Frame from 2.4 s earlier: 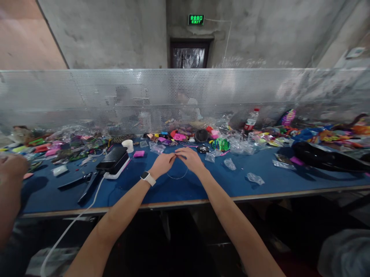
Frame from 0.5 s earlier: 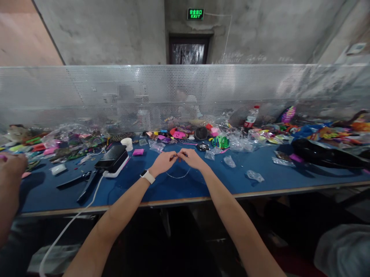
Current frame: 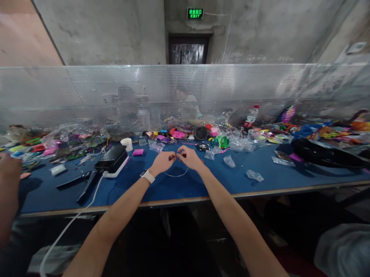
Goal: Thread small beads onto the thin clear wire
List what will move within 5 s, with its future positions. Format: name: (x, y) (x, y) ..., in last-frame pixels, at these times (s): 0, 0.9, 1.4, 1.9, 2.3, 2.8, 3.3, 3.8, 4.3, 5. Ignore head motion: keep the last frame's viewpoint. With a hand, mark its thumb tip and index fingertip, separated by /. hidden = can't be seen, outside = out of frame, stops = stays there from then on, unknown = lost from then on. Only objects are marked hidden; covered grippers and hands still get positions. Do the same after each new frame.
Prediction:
right hand: (177, 155)/(177, 154) (177, 156)/(177, 160) (178, 157)/(179, 162) (177, 166)/(177, 164) (177, 165)/(177, 164) (177, 166)/(177, 165) (176, 166)/(177, 165) (176, 166)/(177, 165) (174, 164)/(176, 164) (174, 155)/(179, 165)

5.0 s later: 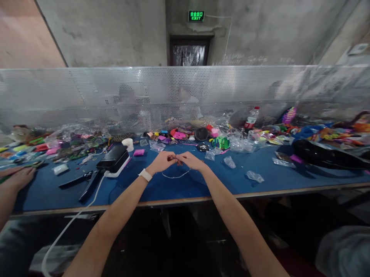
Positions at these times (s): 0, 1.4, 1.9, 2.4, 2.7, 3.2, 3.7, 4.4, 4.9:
right hand: (175, 155)/(180, 165) (178, 156)/(174, 156) (178, 154)/(173, 152) (178, 156)/(174, 156) (177, 159)/(175, 160) (175, 163)/(176, 161) (176, 159)/(176, 160) (176, 155)/(175, 159) (175, 161)/(175, 161)

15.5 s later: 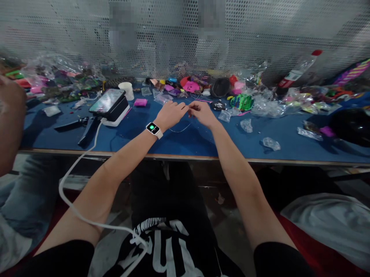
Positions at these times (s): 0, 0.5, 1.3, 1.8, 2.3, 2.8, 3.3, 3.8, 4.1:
left hand: (182, 111)/(186, 111) (180, 112)/(182, 112) (179, 113)/(180, 114) (178, 111)/(180, 111) (177, 111)/(178, 110) (177, 107)/(177, 109) (179, 109)/(177, 110) (178, 110)/(178, 112) (178, 109)/(177, 114)
right hand: (186, 111)/(188, 112) (186, 113)/(186, 113) (184, 115)/(184, 115) (185, 112)/(185, 113) (182, 111)/(181, 111) (183, 108)/(181, 110) (184, 108)/(181, 109) stops

